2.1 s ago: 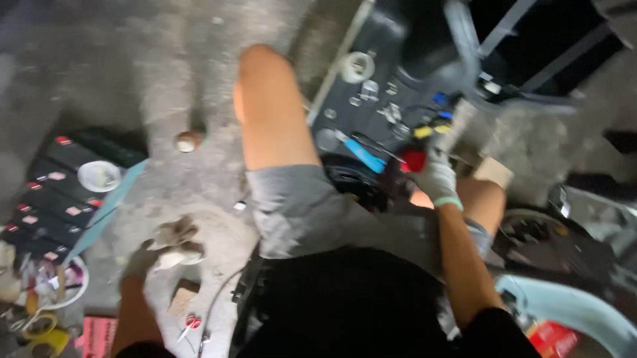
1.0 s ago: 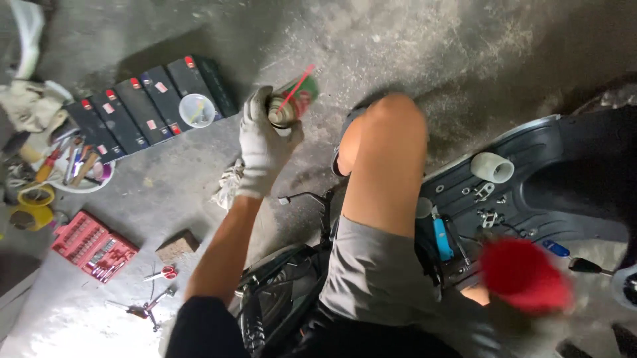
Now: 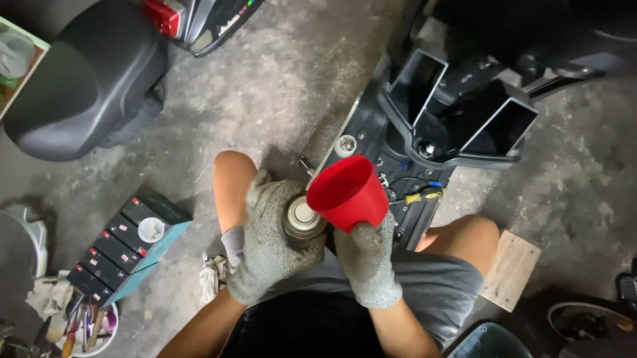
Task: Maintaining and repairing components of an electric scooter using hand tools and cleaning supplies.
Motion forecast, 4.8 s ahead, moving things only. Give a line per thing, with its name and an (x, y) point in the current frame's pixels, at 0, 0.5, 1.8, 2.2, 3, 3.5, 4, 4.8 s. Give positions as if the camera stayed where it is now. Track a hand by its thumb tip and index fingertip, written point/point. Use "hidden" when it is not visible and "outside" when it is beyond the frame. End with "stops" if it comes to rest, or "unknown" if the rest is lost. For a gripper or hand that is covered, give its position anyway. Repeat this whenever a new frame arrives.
green and red aerosol spray can: (304, 219) (322, 214) (309, 214) (344, 194) (402, 185) (476, 186) stops
red plastic can cap: (348, 194) (374, 208) (444, 169) (503, 203) (481, 255) (445, 248) (429, 243) (418, 224)
white spray nozzle: (303, 212) (319, 206) (395, 198) (444, 226) (445, 261) (413, 249) (401, 238) (400, 237)
thin red spray straw: hidden hidden hidden hidden hidden (397, 264) (430, 229) (411, 233)
left hand: (326, 237)/(312, 193) (345, 223)/(319, 189) (330, 230)/(307, 180) (349, 210)/(332, 169) (376, 211)/(379, 170) (425, 250)/(420, 244) (399, 228)/(407, 244) (403, 245)/(397, 234)
right hand: (332, 222)/(336, 196) (374, 225)/(372, 194) (468, 205)/(443, 149) (526, 245)/(500, 190) (490, 278)/(471, 253) (458, 267)/(442, 252) (419, 251)/(436, 242) (419, 241)/(410, 230)

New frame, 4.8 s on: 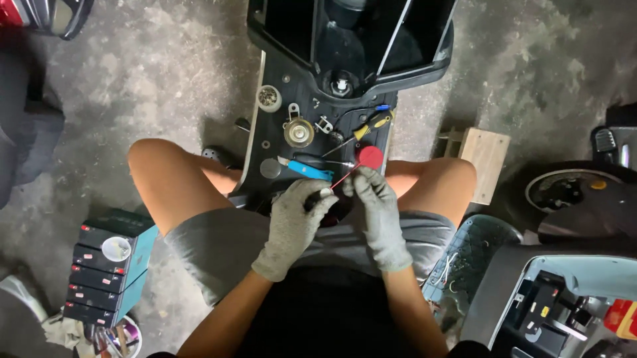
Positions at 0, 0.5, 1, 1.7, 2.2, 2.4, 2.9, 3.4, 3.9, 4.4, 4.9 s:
green and red aerosol spray can: (299, 132) (299, 132) (299, 132) (317, 134) (315, 135) (313, 136) (292, 137) (306, 141) (280, 158) (229, 172) (200, 213)
white spray nozzle: (326, 192) (328, 196) (290, 155) (293, 136) (291, 138) (291, 138) (280, 135) (293, 138) (298, 137) (292, 137) (287, 140)
thin red spray straw: (344, 178) (340, 182) (399, 147) (389, 136) (387, 137) (389, 136) (381, 145) (383, 141) (371, 150) (351, 158) (343, 151)
left hand: (331, 200)/(324, 189) (338, 200)/(329, 192) (299, 158)/(292, 155) (290, 146)/(289, 130) (289, 146)/(288, 132) (289, 149)/(288, 134) (297, 154)/(270, 119) (308, 155)/(282, 123) (304, 155)/(280, 121) (292, 159)/(268, 122) (292, 187)/(284, 144)
right hand: (359, 181)/(350, 170) (349, 175)/(341, 180) (393, 148)/(386, 152) (378, 144)/(372, 148) (376, 145)/(370, 148) (376, 145)/(369, 149) (377, 148)/(371, 150) (373, 148)/(366, 152) (366, 157)/(364, 159) (346, 171)/(342, 170) (332, 169)/(325, 170)

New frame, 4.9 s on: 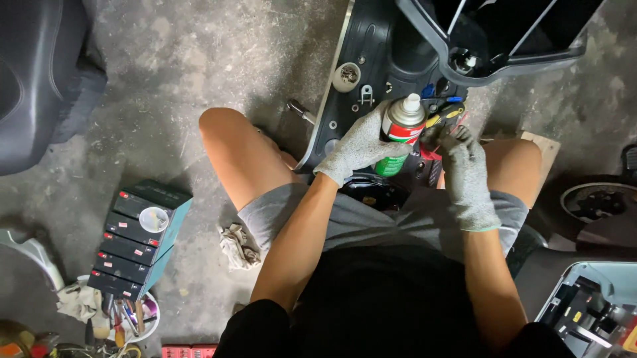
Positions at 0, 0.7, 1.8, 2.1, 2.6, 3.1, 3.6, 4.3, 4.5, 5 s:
green and red aerosol spray can: (399, 137) (408, 127) (416, 134) (471, 135) (478, 144) (414, 171) (420, 159) (374, 95) (371, 93) (376, 111)
red plastic can cap: (430, 150) (430, 150) (430, 150) (430, 150) (395, 131) (411, 89) (400, 111) (342, 84) (348, 84) (366, 107)
white spray nozzle: (412, 101) (419, 78) (422, 89) (508, 88) (512, 93) hidden hidden hidden hidden hidden
thin red spray straw: (459, 121) (433, 114) hidden hidden hidden hidden hidden hidden hidden hidden
left hand: (410, 151)/(404, 107) (431, 125)/(421, 94) (444, 123)/(423, 68) (411, 103)/(405, 78) (402, 141)/(393, 113) (438, 87)/(437, 45) (428, 113)/(431, 75) (375, 110)/(351, 53) (368, 102)/(344, 49) (383, 119)/(375, 79)
right hand: (443, 139)/(433, 141) (428, 138)/(425, 125) (432, 134)/(422, 121) (493, 123)/(460, 120) (514, 129)/(477, 119) (425, 157)/(416, 157) (409, 158)/(403, 156) (435, 121)/(424, 119) (445, 120)/(438, 115) (434, 120)/(426, 116)

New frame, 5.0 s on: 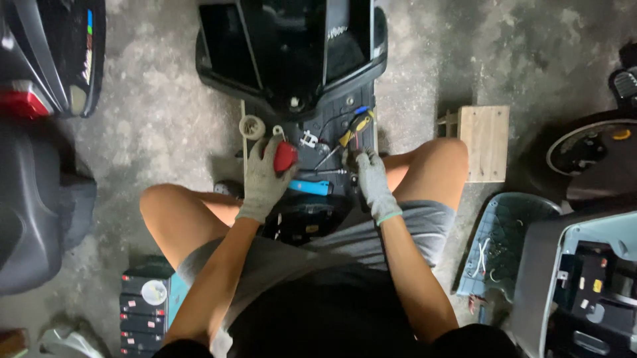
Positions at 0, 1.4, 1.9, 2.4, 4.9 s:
green and red aerosol spray can: (286, 165) (302, 184) (315, 246) (327, 249) (200, 213)
red plastic can cap: (285, 156) (262, 181) (286, 196) (302, 197) (154, 228)
thin red spray straw: hidden (363, 174) (339, 223) (340, 244) hidden
left hand: (298, 169)/(279, 136) (297, 190)/(275, 171) (294, 275)/(268, 195) (297, 282)/(269, 189) (200, 292)/(200, 290)
right hand: (359, 154)/(351, 150) (362, 178)/(357, 171) (345, 240)/(347, 218) (345, 265)/(353, 243) (246, 349)/(253, 319)

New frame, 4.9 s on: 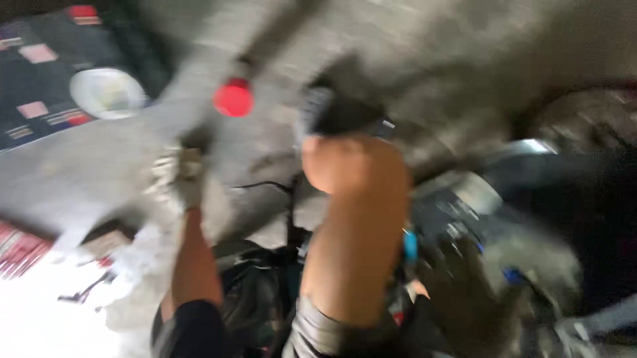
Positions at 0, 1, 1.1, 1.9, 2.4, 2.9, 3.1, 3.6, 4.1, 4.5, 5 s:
dirty beige rag: (174, 177) (267, 177) (299, 218) outside outside outside outside (610, 152) (572, 143) outside outside
left hand: (200, 178)/(196, 174) (219, 207)/(221, 191) (246, 256)/(255, 209) outside outside outside outside (606, 167)/(625, 136) (590, 145)/(596, 130) outside outside
right hand: outside/(423, 305) outside outside outside outside outside outside outside outside outside outside

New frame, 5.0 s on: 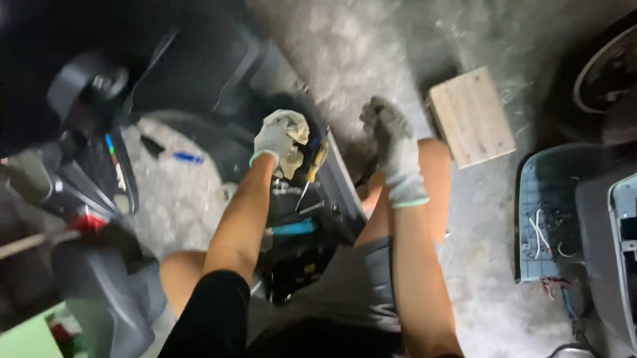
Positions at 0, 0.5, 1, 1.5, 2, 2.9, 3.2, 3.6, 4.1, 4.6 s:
dirty beige rag: (289, 141) (220, 161) (192, 223) (223, 266) (230, 234) (220, 227) (184, 150) (245, 127) (261, 127) (162, 195)
key with blue fob: (185, 157) (185, 157) (198, 166) (206, 155) (269, 189) hidden hidden hidden hidden hidden
left hand: (292, 139)/(292, 121) (202, 163)/(205, 145) (161, 224)/(163, 213) (197, 277)/(198, 255) (208, 243)/(208, 227) (196, 239)/(198, 230) (184, 167)/(182, 139) (266, 141)/(258, 122) (279, 129)/(272, 131) (114, 203)/(129, 179)
right hand: (384, 117)/(375, 106) (370, 110)/(362, 101) (245, 150)/(251, 119) (253, 131)/(265, 116) (285, 175)/(305, 164) (317, 158)/(292, 160) (317, 156)/(297, 160) (322, 148)/(292, 153) (304, 169)/(294, 161) (286, 168)/(288, 164)

